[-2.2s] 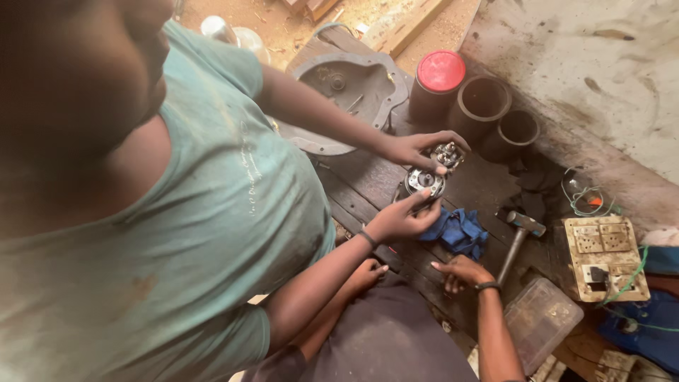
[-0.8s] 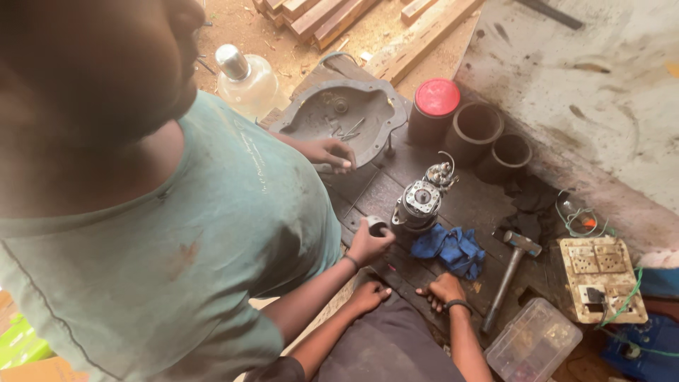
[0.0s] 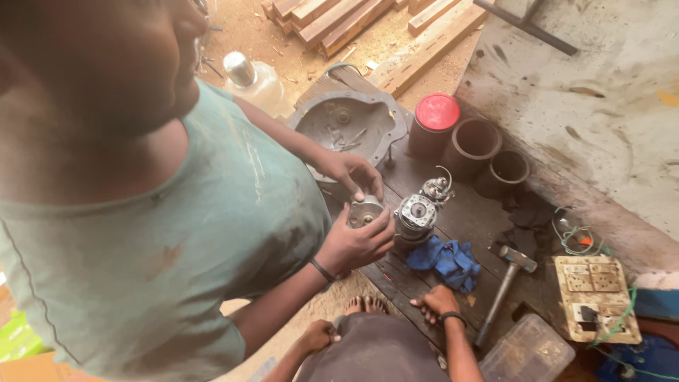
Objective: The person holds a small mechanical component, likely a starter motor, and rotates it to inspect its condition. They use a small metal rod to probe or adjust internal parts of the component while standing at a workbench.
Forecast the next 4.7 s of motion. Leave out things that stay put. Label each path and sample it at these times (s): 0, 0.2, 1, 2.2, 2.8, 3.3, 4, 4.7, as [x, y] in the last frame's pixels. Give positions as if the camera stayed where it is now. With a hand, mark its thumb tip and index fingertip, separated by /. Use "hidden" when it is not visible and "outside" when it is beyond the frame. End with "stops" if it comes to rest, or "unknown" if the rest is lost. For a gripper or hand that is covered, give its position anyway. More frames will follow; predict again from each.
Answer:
starter motor body: [420, 210] [420, 210] [418, 205] [429, 200] [432, 194] [434, 197] [431, 205] [429, 199]
round metal end cap: [365, 214] [381, 209] [404, 231] [411, 224] [418, 203] [426, 210] [443, 241] [437, 236]
left hand: [349, 214]/[383, 209] [384, 236]/[405, 228] [397, 230]/[447, 217] [407, 218]/[451, 197] [393, 211]/[441, 189] [400, 208]/[434, 204] [415, 235]/[458, 257] [407, 237]/[443, 255]
right hand: [412, 302]/[424, 310] [414, 302]/[426, 310] [412, 301]/[424, 312] [417, 293]/[421, 298] [471, 212]/[455, 194] [458, 219]/[443, 206] [472, 258]/[467, 244] [459, 264]/[431, 245]

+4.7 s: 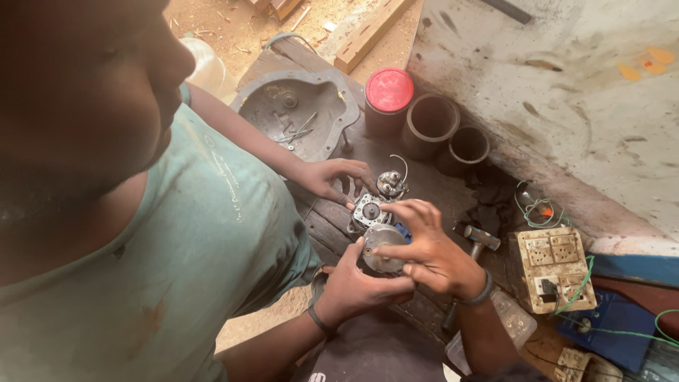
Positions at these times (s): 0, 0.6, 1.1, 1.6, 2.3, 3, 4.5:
round metal end cap: [384, 248] [362, 239] [284, 207] [275, 216] [364, 207] [385, 212] [370, 203]
left hand: [361, 238]/[397, 259] [345, 242]/[383, 232] [275, 215]/[290, 198] [266, 224]/[287, 200] [330, 211]/[381, 208] [359, 219]/[411, 215] [345, 216]/[392, 194]
right hand: [409, 275]/[380, 254] [431, 272]/[421, 251] [398, 284]/[397, 283] [367, 274]/[368, 262] [388, 283]/[393, 295] [382, 282]/[387, 291] [387, 280]/[393, 291]

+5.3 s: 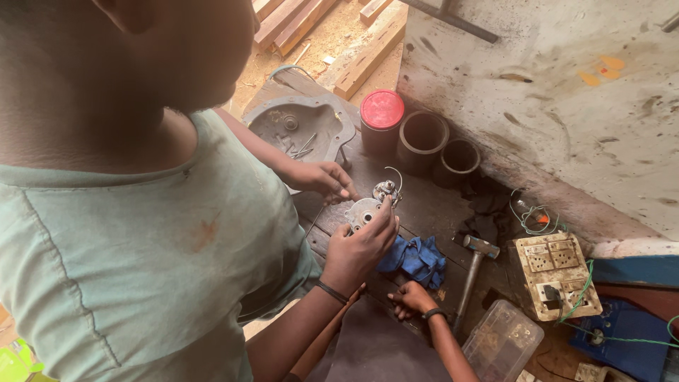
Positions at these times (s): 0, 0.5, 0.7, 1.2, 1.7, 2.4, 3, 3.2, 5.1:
starter motor body: [380, 198] [377, 196] [380, 197] [383, 198] [384, 197] [378, 208] [369, 213] [368, 213] [310, 217]
round metal end cap: [366, 215] [366, 212] [366, 214] [365, 215] [367, 216] [364, 220] [351, 225] [350, 225] [302, 230]
left hand: [344, 217]/[384, 196] [344, 210]/[392, 200] [347, 212]/[393, 202] [345, 215]/[374, 203] [350, 219]/[384, 202] [389, 240]/[387, 227] [363, 282]/[339, 286] [362, 286]/[331, 291] [363, 283]/[321, 279]
right hand: [390, 294]/[396, 303] [396, 276]/[397, 287] [396, 274]/[400, 291] [392, 278]/[399, 293] [392, 278]/[397, 289] [393, 281]/[396, 292] [393, 280]/[395, 291] [391, 279]/[394, 292] [394, 274]/[397, 285]

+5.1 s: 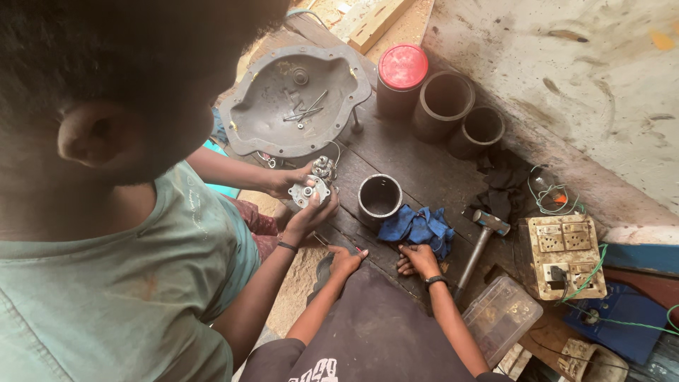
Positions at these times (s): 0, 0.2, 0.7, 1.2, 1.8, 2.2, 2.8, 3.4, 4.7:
round metal end cap: [308, 193] [308, 193] [308, 198] [309, 201] [309, 199] [311, 199] [309, 201] [307, 207] [312, 205]

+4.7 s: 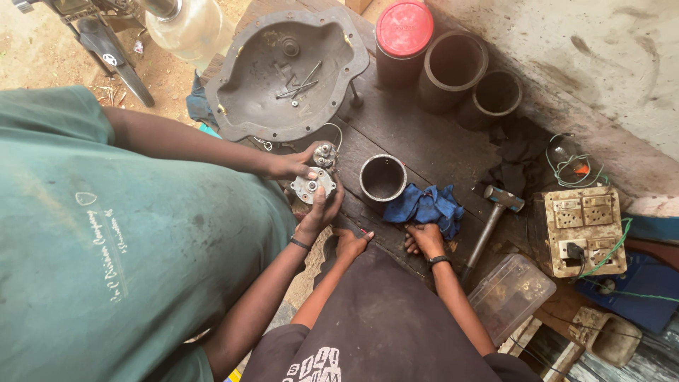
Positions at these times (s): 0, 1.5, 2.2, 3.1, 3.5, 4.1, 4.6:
starter motor body: [320, 170] [332, 167] [318, 164] [317, 138] [324, 137] [343, 150] [348, 151]
round metal end cap: [313, 186] [325, 182] [310, 177] [305, 142] [311, 138] [332, 150] [334, 152]
left hand: [374, 231]/[329, 226] [325, 200]/[338, 188] [319, 190]/[323, 178] [377, 210]/[331, 201] [351, 168]/[371, 175] [328, 160]/[353, 160] [330, 143]/[356, 157]
right hand: [406, 224]/[407, 235] [402, 219]/[402, 230] [401, 223]/[402, 233] [403, 304]/[401, 304] outside outside outside

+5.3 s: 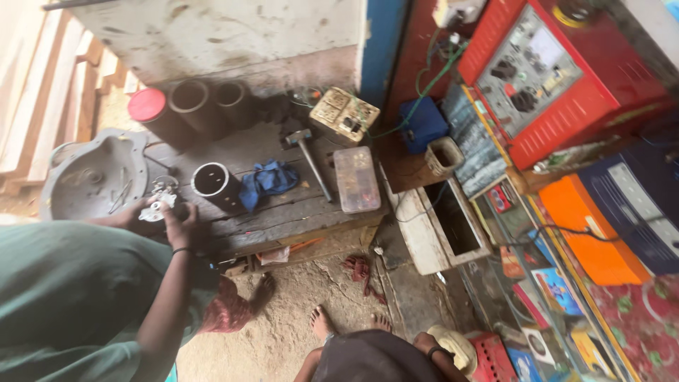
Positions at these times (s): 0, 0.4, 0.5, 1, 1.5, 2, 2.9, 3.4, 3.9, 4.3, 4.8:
starter motor body: [164, 198] [165, 192] [173, 188] [162, 191] [134, 225] [161, 197] [169, 199] [170, 204] [172, 206] [188, 211] [187, 210]
round metal end cap: [157, 207] [163, 202] [171, 197] [161, 201] [130, 238] [152, 206] [160, 209] [163, 213] [165, 214] [187, 221] [184, 220]
left hand: [178, 241]/[186, 217] [298, 293]/[281, 285] [310, 304]/[295, 295] [310, 305]/[295, 296] [202, 277]/[193, 258] [173, 230]/[190, 208] [170, 218]/[183, 202] [184, 217]/[190, 204] [246, 258]/[237, 254] [270, 250]/[232, 247] [284, 247]/[251, 237]
right hand: [406, 344]/[410, 346] [386, 327]/[392, 327] [388, 322]/[393, 321] [385, 316]/[394, 317] [396, 316]/[401, 313] [399, 327]/[404, 326] [393, 326]/[397, 324] [388, 314]/[394, 316] [366, 303]/[366, 302] [361, 304]/[363, 304] [382, 288]/[381, 288]

